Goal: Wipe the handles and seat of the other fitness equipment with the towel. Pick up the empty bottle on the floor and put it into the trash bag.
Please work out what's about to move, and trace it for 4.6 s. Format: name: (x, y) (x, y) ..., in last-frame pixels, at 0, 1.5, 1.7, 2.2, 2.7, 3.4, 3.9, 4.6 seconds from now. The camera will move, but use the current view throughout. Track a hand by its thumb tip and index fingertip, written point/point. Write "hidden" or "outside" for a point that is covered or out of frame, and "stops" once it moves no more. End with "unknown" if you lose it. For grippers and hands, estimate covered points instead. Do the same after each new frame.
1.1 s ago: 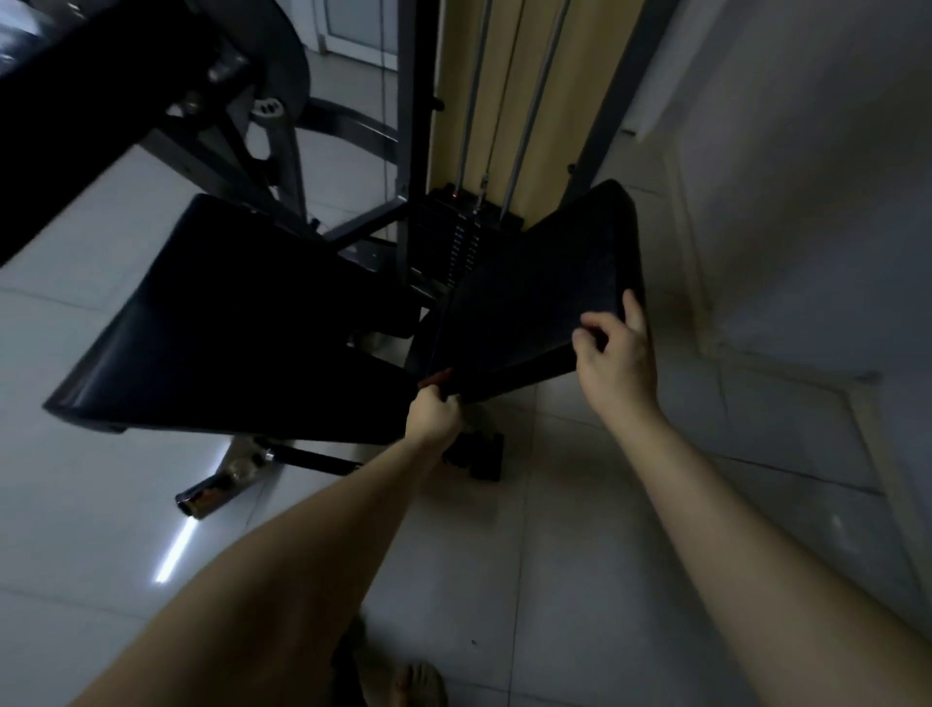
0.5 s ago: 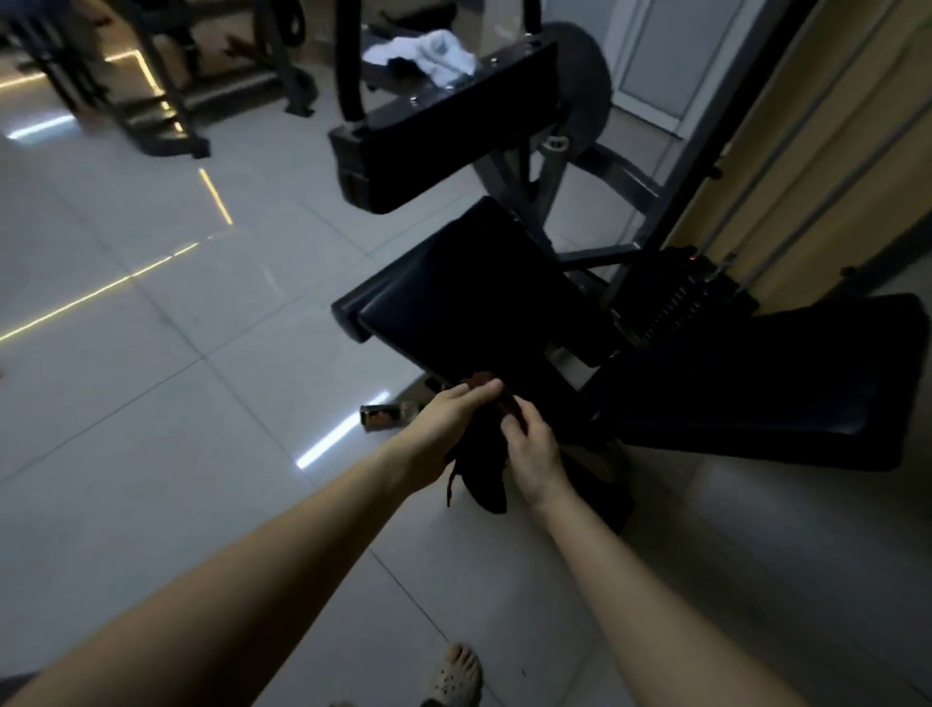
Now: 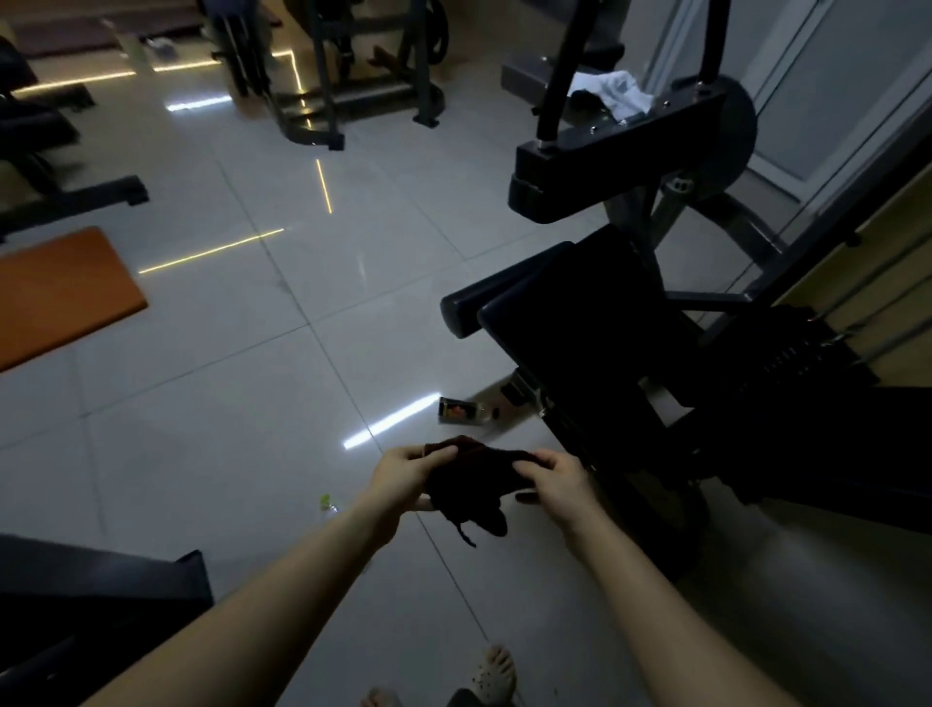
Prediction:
dark reddish-brown towel: (473, 480) (581, 402) (582, 355) (566, 338) (538, 337) stops
clear bottle with green cap: (329, 509) (329, 509) (329, 509) (329, 509) (329, 509) (356, 516) (389, 492) (389, 405)
bottle with black label and black cap: (467, 413) (467, 413) (467, 413) (467, 413) (467, 413) (453, 406) (440, 443) (443, 438)
left hand: (458, 448)/(459, 452) (562, 400)/(556, 398) (549, 354)/(550, 346) (528, 371)/(531, 363) (389, 474)/(392, 474) (372, 511)/(348, 524) (402, 497)/(396, 496) (400, 411)/(413, 411)
right hand: (517, 465)/(506, 462) (611, 408)/(608, 403) (624, 364)/(616, 351) (571, 367)/(566, 359) (436, 423)/(437, 423) (454, 426)/(453, 399) (427, 450)/(435, 432) (413, 400)/(410, 438)

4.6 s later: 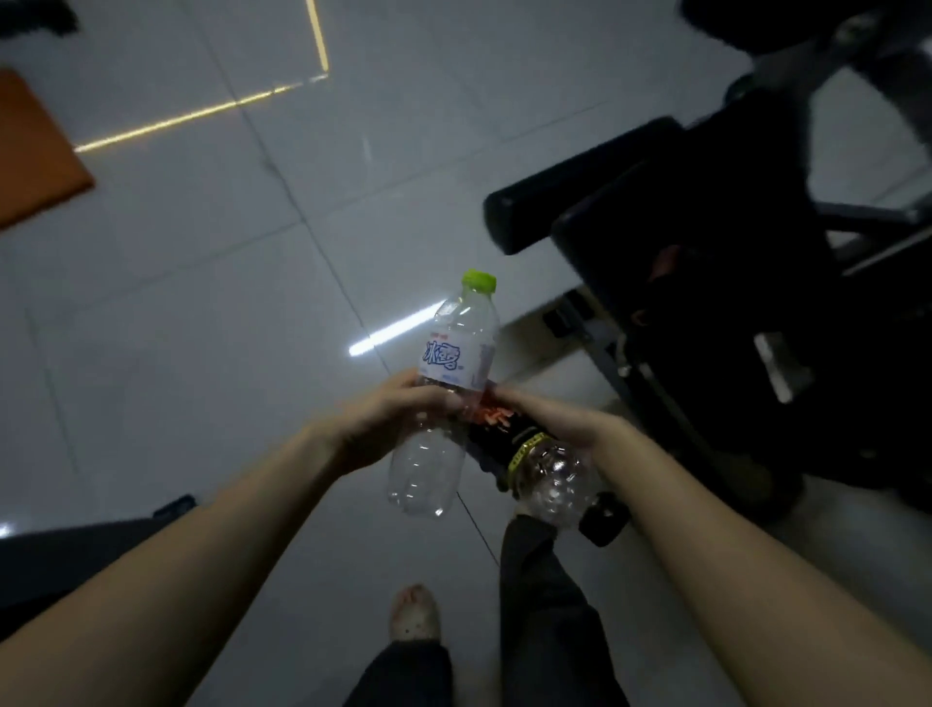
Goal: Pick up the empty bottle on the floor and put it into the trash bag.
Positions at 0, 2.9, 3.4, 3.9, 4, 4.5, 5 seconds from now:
clear bottle with green cap: (444, 396) outside outside outside outside outside outside
bottle with black label and black cap: (536, 459) outside outside outside outside outside outside
left hand: (464, 411)/(476, 394) outside unknown
right hand: (483, 387)/(472, 441) outside outside outside outside outside outside

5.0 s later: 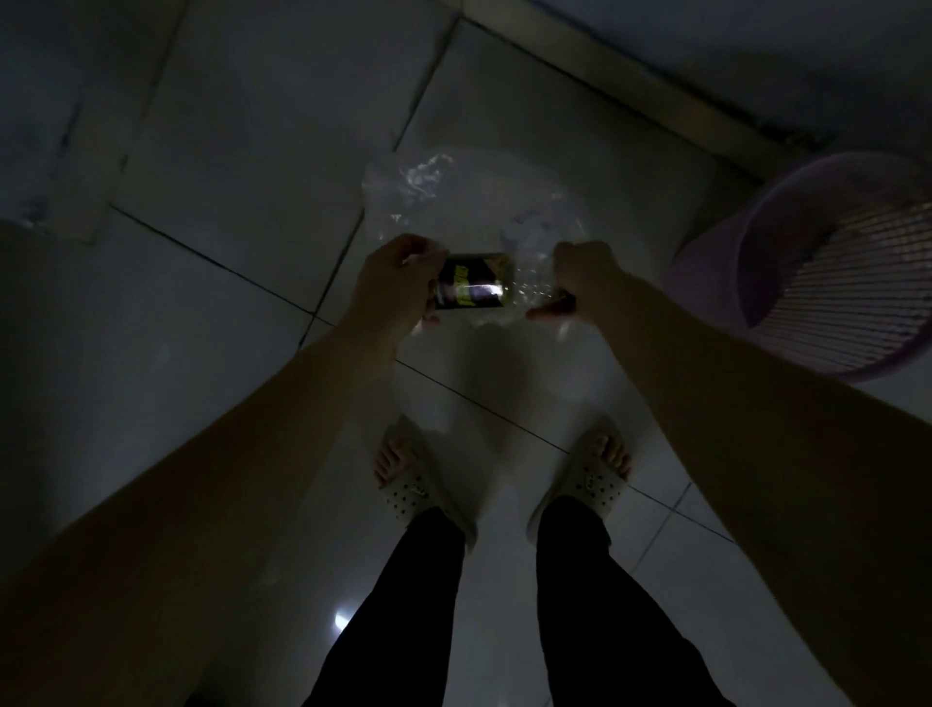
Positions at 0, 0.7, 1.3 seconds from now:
clear bottle with green cap: (524, 238) (513, 186) (666, 91)
bottle with black label and black cap: (492, 283) (472, 216) (620, 108)
clear plastic trash bag: (478, 233) (506, 183) (642, 78)
left hand: (443, 252)/(447, 261) (411, 114)/(389, 80) (597, 19)/outside
right hand: (514, 250)/(547, 271) (627, 205)/(631, 199) (734, 202)/(731, 164)

